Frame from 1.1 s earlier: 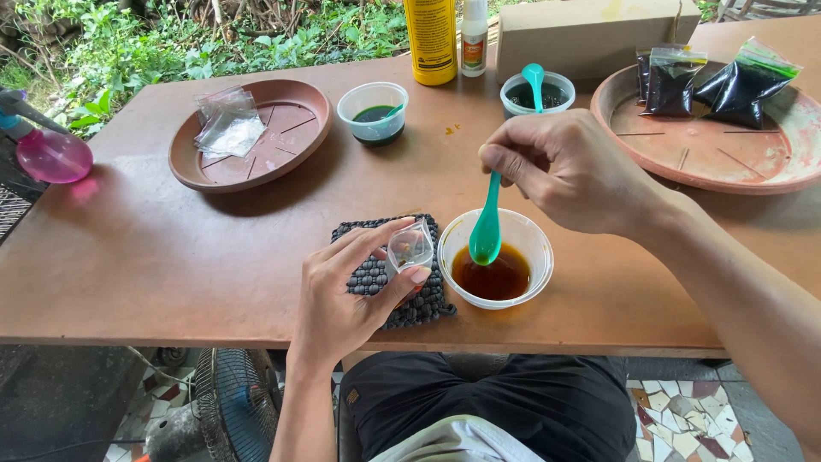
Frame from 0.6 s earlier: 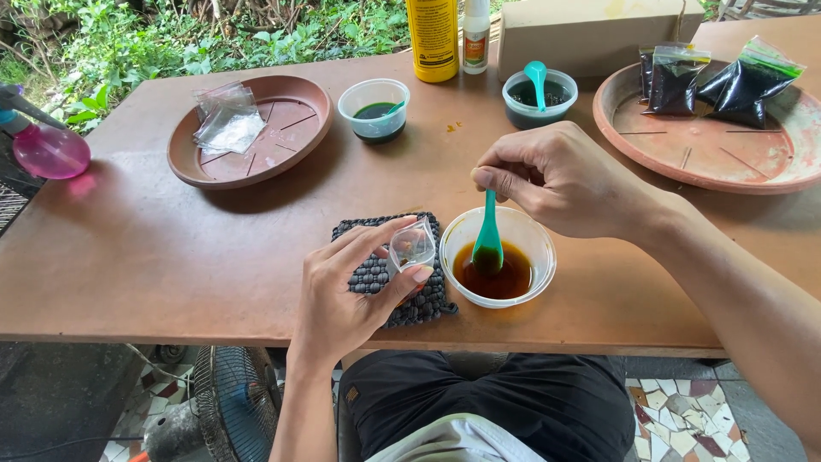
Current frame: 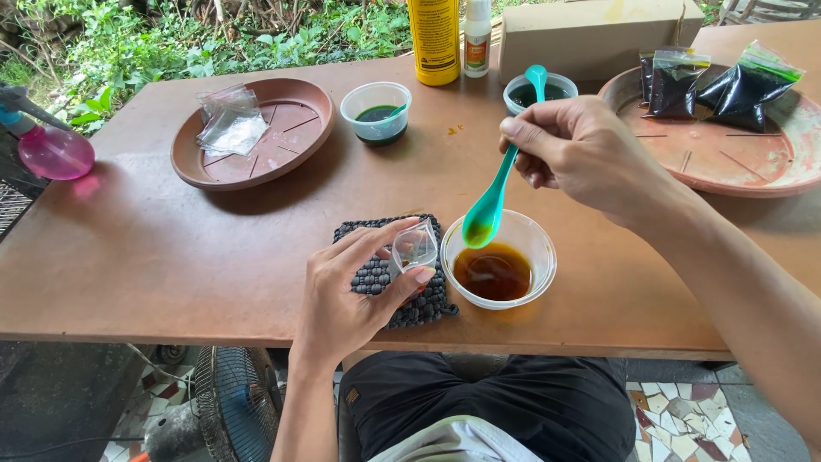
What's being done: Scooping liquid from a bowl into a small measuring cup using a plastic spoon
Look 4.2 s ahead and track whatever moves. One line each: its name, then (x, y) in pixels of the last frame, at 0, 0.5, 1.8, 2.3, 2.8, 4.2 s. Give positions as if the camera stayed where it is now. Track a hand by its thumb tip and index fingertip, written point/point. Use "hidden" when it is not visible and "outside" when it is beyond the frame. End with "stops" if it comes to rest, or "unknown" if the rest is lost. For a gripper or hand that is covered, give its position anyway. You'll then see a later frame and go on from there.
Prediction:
teal plastic spoon: (490, 205) (438, 207) (492, 238) (487, 240) (494, 226) (501, 180)
right hand: (505, 126)/(506, 158) (477, 139)/(473, 159) (482, 180)/(487, 192) (477, 189)/(480, 197) (494, 148)/(503, 179) (526, 92)/(526, 123)

